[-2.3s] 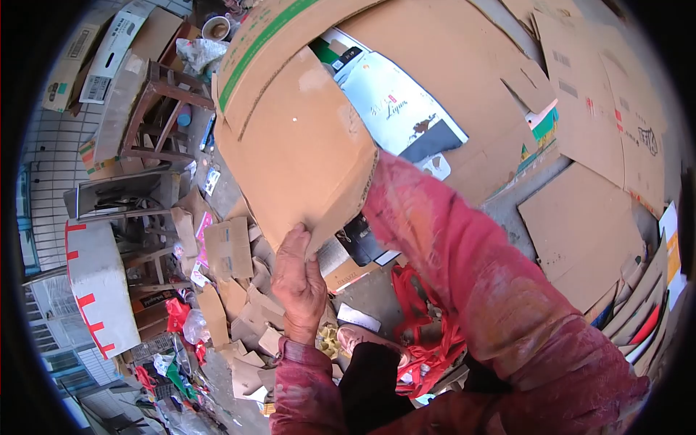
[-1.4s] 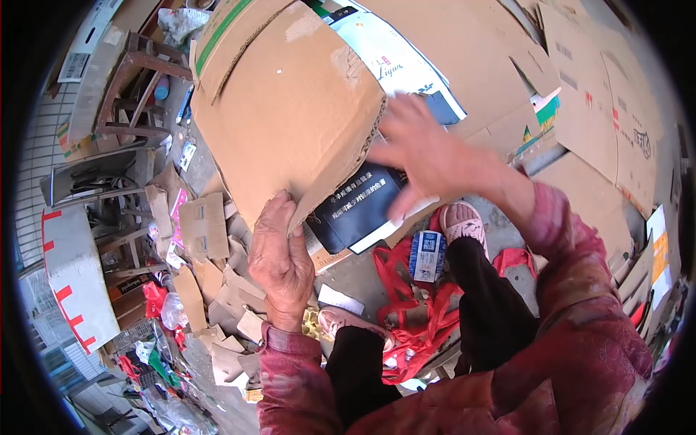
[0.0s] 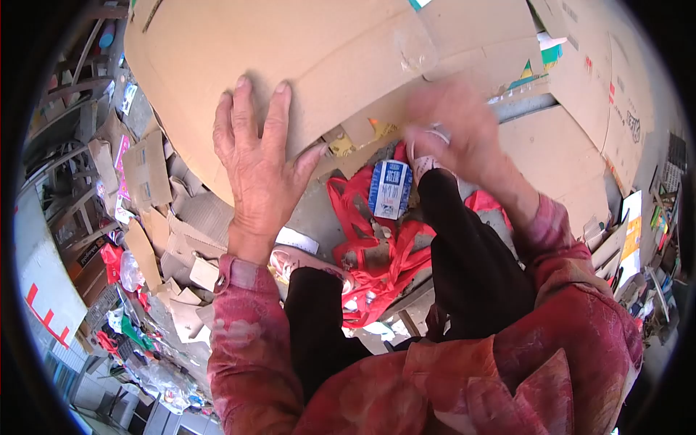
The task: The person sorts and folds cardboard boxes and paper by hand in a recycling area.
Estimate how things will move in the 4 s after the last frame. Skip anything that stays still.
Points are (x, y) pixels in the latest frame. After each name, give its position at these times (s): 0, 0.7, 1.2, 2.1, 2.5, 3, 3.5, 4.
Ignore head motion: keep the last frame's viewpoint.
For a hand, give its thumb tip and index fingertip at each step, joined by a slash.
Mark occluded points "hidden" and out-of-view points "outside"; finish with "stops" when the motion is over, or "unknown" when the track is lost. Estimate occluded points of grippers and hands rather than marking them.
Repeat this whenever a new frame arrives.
plain brown cardboard sheet: (277, 60) outside outside outside (225, 45) (215, 48) (205, 54) (175, 49)
small blue and white carton: (389, 189) (394, 206) (398, 207) hidden hidden hidden hidden hidden
left hand: (311, 146)/(290, 87) (264, 155)/(269, 94) (248, 162)/(255, 99) (247, 164)/(226, 108) (175, 120)/(164, 132) (168, 104)/(149, 114) (179, 104)/(151, 110) (149, 96)/(129, 93)
right hand: (412, 143)/(409, 111) (401, 185)/(393, 176) (425, 189)/(417, 178) outside outside outside unknown

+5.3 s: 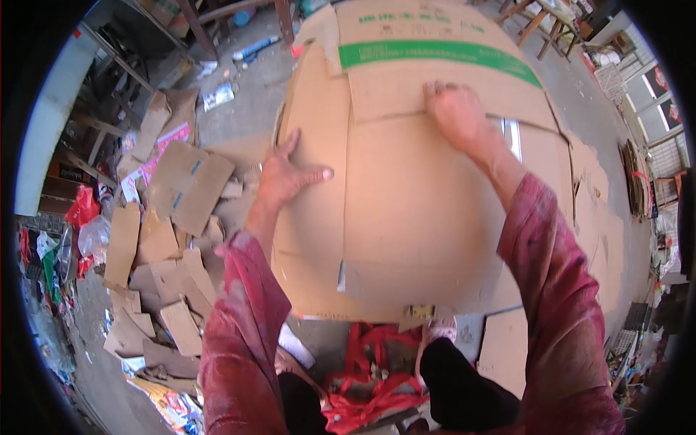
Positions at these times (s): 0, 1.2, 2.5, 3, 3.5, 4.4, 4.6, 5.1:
plain brown cardboard sheet: (389, 201) (463, 238) (544, 378) stops
flattened cardboard with green stripe: (435, 59) (534, 92) stops
folded cardboard box with green logo and blue label: (505, 348) (505, 348) (505, 348) (545, 381) (588, 410) (577, 422) stops
left hand: (327, 177)/(294, 134) (395, 263)/(397, 210) outside outside outside outside outside outside
right hand: (440, 105)/(437, 100) (443, 179)/(462, 143) (490, 413)/(483, 410) (528, 413)/(527, 410) (591, 425)/(588, 425) outside/(571, 433) outside/(570, 432) outside

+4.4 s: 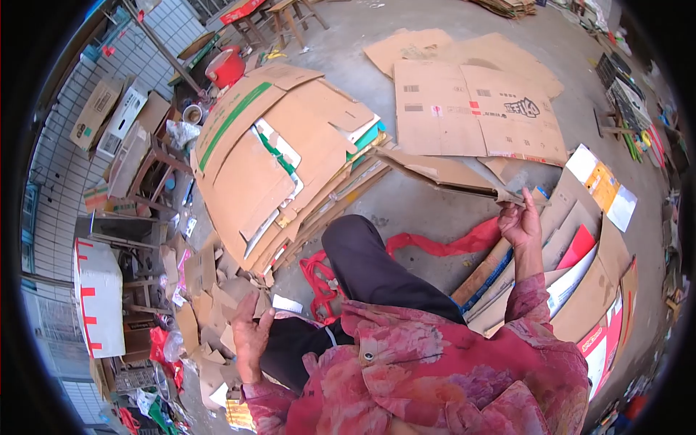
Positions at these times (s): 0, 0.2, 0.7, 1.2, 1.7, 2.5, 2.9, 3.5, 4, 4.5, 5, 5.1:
folded cardboard box with green logo and blue label: (451, 174) (454, 178) (454, 175) (472, 175) (475, 200) (391, 169) (344, 147) (329, 146) (353, 139) (352, 131) (299, 73) (286, 65)
left hand: (270, 312)/(254, 295) (276, 311)/(260, 294) (283, 309)/(270, 290) (288, 304)/(274, 285) (297, 299)/(286, 283) (320, 208)/(350, 187) (324, 199)/(324, 184) (329, 211)/(335, 201) (280, 212)/(271, 196) (240, 219)/(235, 199) (227, 195)/(232, 167) (195, 191)/(203, 160)
right hand: (525, 188)/(511, 190) (528, 188)/(515, 191) (524, 197)/(519, 198) (533, 203)/(524, 197) (514, 232)/(511, 233) (506, 234)/(486, 217) (454, 236)/(466, 192) (401, 262)/(410, 206) (443, 180)/(444, 168) (489, 160)/(485, 143) (445, 147)/(431, 136) (409, 153)/(394, 153)

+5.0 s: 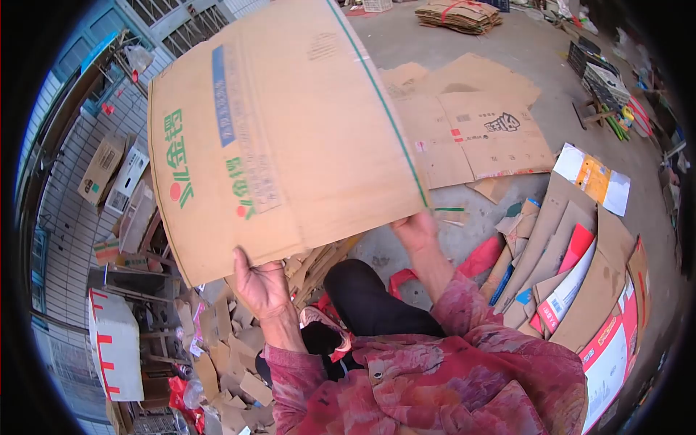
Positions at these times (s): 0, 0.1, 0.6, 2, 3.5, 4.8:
folded cardboard box with green logo and blue label: (283, 136) (271, 130) (282, 153) (367, 148) (447, 219) (429, 227)
left hand: (232, 252)/(234, 229) (205, 250)/(209, 224) (224, 257)/(223, 233) (241, 258)/(241, 244) (307, 228)/(324, 235) (307, 225)/(314, 229)
right hand: (417, 185)/(403, 178) (386, 197)/(372, 200) (402, 187)/(376, 194) (452, 211)/(440, 201) (495, 263)/(489, 261) (480, 263)/(476, 260)

